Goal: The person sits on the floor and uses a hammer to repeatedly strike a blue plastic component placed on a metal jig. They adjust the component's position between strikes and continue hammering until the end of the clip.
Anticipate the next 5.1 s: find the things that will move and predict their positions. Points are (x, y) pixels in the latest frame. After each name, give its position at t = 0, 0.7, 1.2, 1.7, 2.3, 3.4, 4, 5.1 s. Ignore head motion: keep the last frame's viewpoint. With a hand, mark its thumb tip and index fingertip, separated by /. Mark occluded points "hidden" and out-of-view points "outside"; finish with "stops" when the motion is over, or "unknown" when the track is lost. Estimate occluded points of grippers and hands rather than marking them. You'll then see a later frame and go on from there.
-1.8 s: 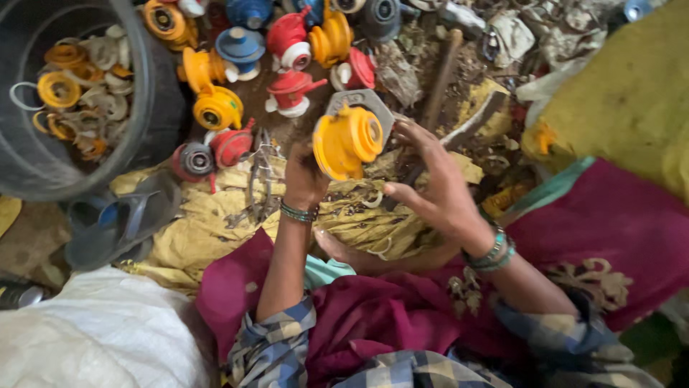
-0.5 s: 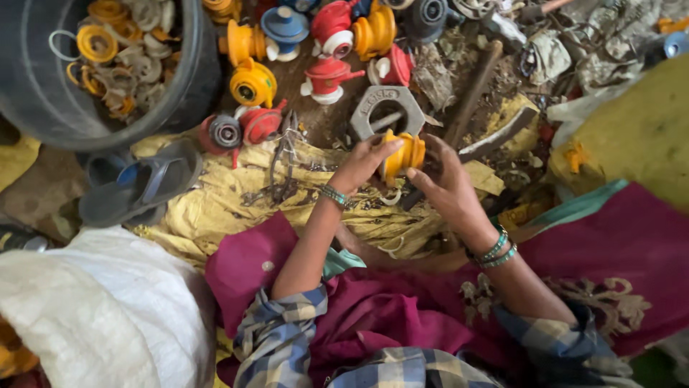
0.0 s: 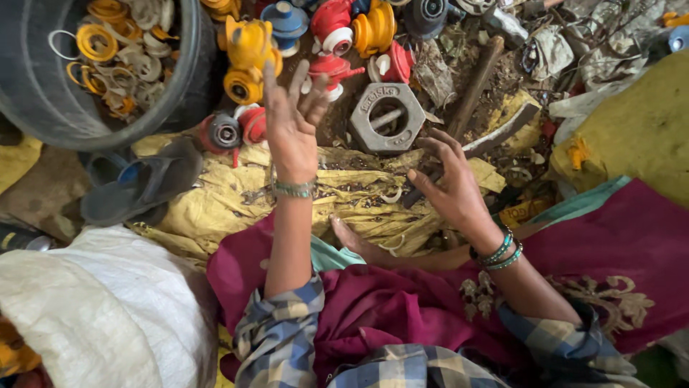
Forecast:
left hand: (271, 92)/(270, 58) (366, 385)/(420, 351) (365, 383)/(410, 351) (318, 330)/(339, 287) (472, 336)/(496, 297) (298, 255)/(255, 209) (228, 118)/(191, 103) (228, 109)/(219, 88)
right hand: (411, 173)/(422, 139) (421, 180)/(427, 147) (418, 183)/(425, 151) (417, 184)/(422, 151) (421, 193)/(426, 159) (432, 188)/(435, 155) (417, 191)/(420, 163) outside

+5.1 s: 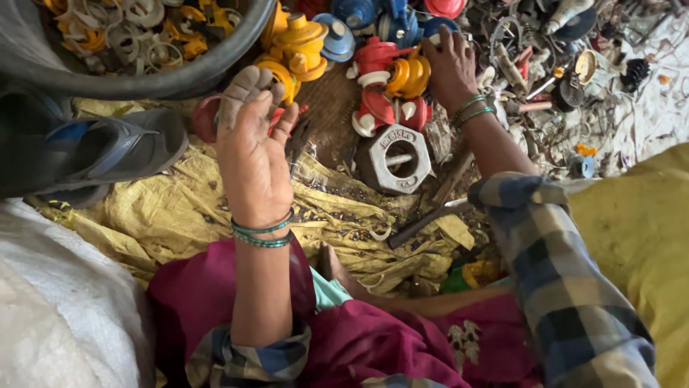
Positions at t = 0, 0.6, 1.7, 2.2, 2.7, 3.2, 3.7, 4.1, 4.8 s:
blue plastic valve component with white end: (439, 29) (462, 27) (383, 168) (344, 158) (347, 151) (358, 155) (356, 154) (360, 151) (361, 145)
hammer with wooden handle: (458, 172) (458, 172) (458, 172) (458, 172) (458, 172) (469, 145) (493, 144) (488, 155) (491, 183)
left hand: (260, 100)/(250, 72) (260, 94)/(252, 74) (395, 174)/(371, 145) (345, 149)/(324, 136) (341, 132)/(330, 128) (355, 133)/(342, 126) (357, 136)/(340, 126) (356, 133)/(344, 127) (338, 129)/(345, 129)
right hand: (432, 63)/(423, 35) (467, 53)/(473, 17) (430, 202)/(417, 192) (412, 204)/(415, 203) (396, 200)/(440, 194) (421, 167)/(452, 163) (495, 136)/(470, 135) (457, 176)/(455, 173) (441, 248)/(464, 226)

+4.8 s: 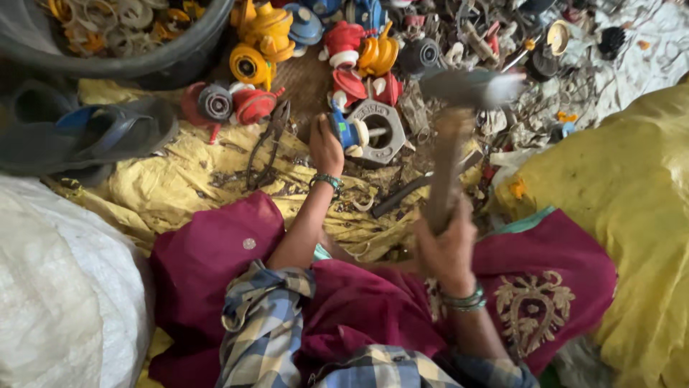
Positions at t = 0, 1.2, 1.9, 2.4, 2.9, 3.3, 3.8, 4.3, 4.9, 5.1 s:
blue plastic valve component with white end: (347, 130) (346, 130) (345, 129) (329, 127) (348, 132) (345, 127) (344, 121) (347, 128) stops
hammer with wooden handle: (452, 138) (464, 128) (563, 102) (445, 136) (461, 161) (409, 152) (380, 152) (518, 120) (531, 125) (395, 150)
left hand: (323, 115)/(331, 117) (319, 115)/(320, 115) (320, 111)/(322, 112) (303, 108)/(304, 111) (321, 111)/(325, 114) (320, 104)/(324, 109) (326, 107)/(327, 111) (322, 109)/(325, 113) stops
right hand: (422, 214)/(443, 192) (425, 208)/(453, 186) (453, 189)/(486, 176) (424, 207)/(440, 187) (426, 201)/(439, 188) (392, 193)/(405, 182) (379, 191)/(393, 184) (432, 169)/(431, 177) (458, 191)/(458, 181) (391, 185)/(399, 188)

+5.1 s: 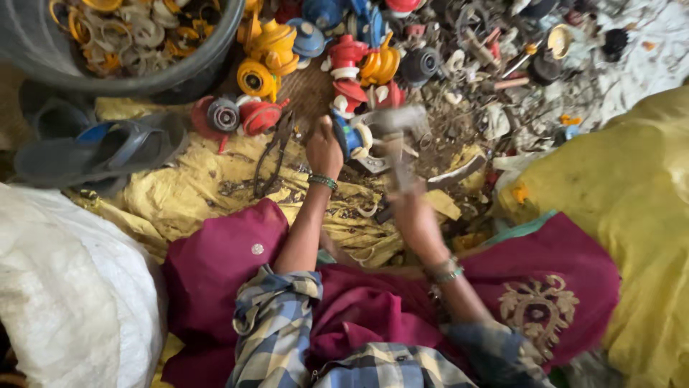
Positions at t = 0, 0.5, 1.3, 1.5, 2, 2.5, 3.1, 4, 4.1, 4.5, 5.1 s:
blue plastic valve component with white end: (351, 137) (347, 136) (349, 138) (353, 140) (355, 137) (332, 141) (371, 137) (366, 137) (366, 138) (368, 140) (367, 129)
hammer with wooden handle: (398, 156) (567, 115) (432, 166) (452, 162) (504, 145) (441, 158) (417, 173) (612, 155) (585, 147) (444, 161) (401, 176)
left hand: (324, 115)/(330, 120) (321, 115)/(327, 126) (320, 117)/(335, 122) (328, 121)/(336, 124) (330, 118)/(335, 123) (306, 112)/(311, 117) (363, 120)/(360, 113) (363, 140)/(357, 128) (364, 141)/(357, 130) (365, 138)/(358, 131) (359, 137)/(357, 120)
right hand: (395, 190)/(403, 194) (455, 169)/(455, 167) (415, 194)/(419, 188) (422, 192)/(432, 186) (459, 184)/(459, 178) (431, 184)/(429, 187) (409, 196)/(409, 193) (513, 195)/(504, 181) (461, 178)/(453, 173) (436, 181)/(432, 183) (397, 188)/(406, 179)

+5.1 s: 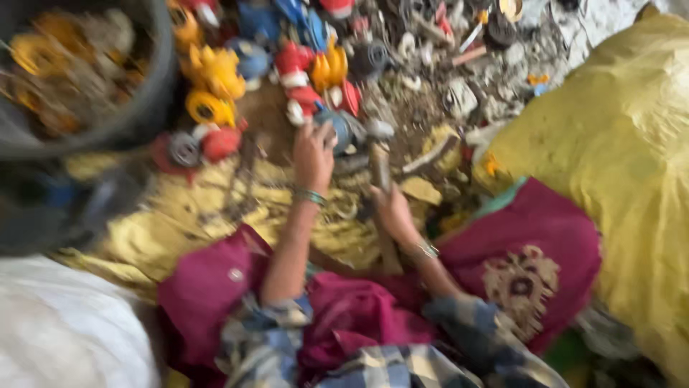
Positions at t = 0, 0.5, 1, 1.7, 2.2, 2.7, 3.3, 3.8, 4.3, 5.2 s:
blue plastic valve component with white end: (336, 131) (337, 135) (344, 138) (341, 140) (336, 140) (337, 148) (338, 147) (334, 148) (335, 144) (310, 147)
hammer with wooden handle: (380, 170) (553, 87) (396, 167) (393, 191) (392, 189) (389, 186) (374, 164) (550, 117) (393, 165) (374, 180)
left hand: (330, 141)/(324, 125) (327, 142)/(321, 128) (319, 140)/(327, 118) (335, 148)/(340, 130) (343, 154)/(332, 122) (346, 164)/(317, 137) (336, 142)/(320, 149) (332, 141)/(318, 151) (344, 152)/(326, 147) (312, 141)/(295, 132)
right hand: (378, 183)/(385, 172) (491, 144)/(475, 142) (395, 179)/(396, 196) (389, 185)/(383, 200) (388, 185)/(383, 198) (380, 182)/(379, 191) (366, 186)/(378, 184) (478, 171)/(474, 157) (384, 173)/(387, 172) (371, 192)/(379, 198)

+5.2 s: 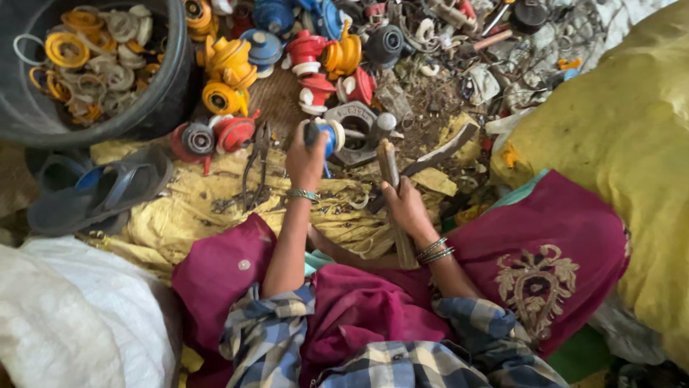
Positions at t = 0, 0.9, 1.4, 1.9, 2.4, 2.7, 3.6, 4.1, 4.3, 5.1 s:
blue plastic valve component with white end: (324, 137) (332, 132) (322, 136) (331, 141) (332, 152) (334, 148) (337, 151) (336, 144) (330, 148) (319, 157)
hammer with wooden handle: (389, 170) (382, 148) (378, 158) (424, 135) (365, 168) (365, 168) (370, 161) (408, 148) (393, 153) (414, 183)
left hand: (326, 130)/(310, 121) (328, 125)/(315, 115) (310, 121)/(305, 115) (313, 122)/(310, 127) (307, 122)/(318, 142) (315, 125)/(321, 129) (310, 127)/(321, 126) (302, 127)/(316, 126) (290, 134)/(306, 135) (320, 134)/(319, 138)
right hand: (385, 183)/(393, 189) (380, 176)/(392, 167) (379, 170)/(390, 167) (419, 167)/(416, 158) (368, 193)/(379, 183) (367, 193)/(379, 188) (380, 179)/(386, 171) (389, 178)/(397, 170) (390, 175)/(398, 172) (414, 170)/(404, 181)

